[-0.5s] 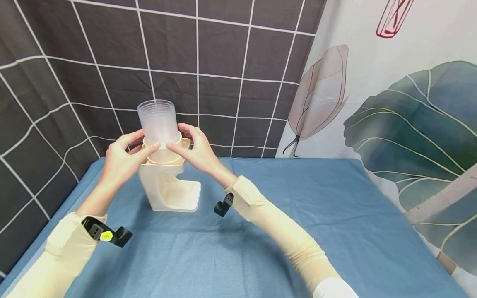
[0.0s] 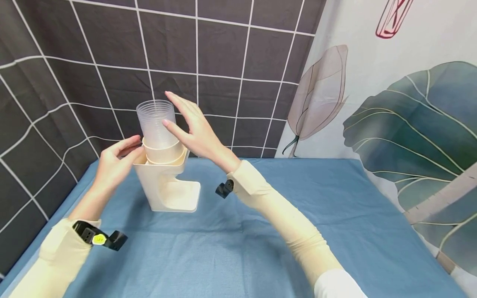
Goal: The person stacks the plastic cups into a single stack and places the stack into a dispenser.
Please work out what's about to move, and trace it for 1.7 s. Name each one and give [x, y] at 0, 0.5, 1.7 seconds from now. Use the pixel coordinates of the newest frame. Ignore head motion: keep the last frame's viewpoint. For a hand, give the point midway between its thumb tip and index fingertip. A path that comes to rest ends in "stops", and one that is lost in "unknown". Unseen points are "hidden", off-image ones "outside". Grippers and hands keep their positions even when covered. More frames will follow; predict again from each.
stack of translucent plastic cups: [159, 127] [158, 130] [158, 140]
right hand: [166, 108] [140, 106] [144, 124]

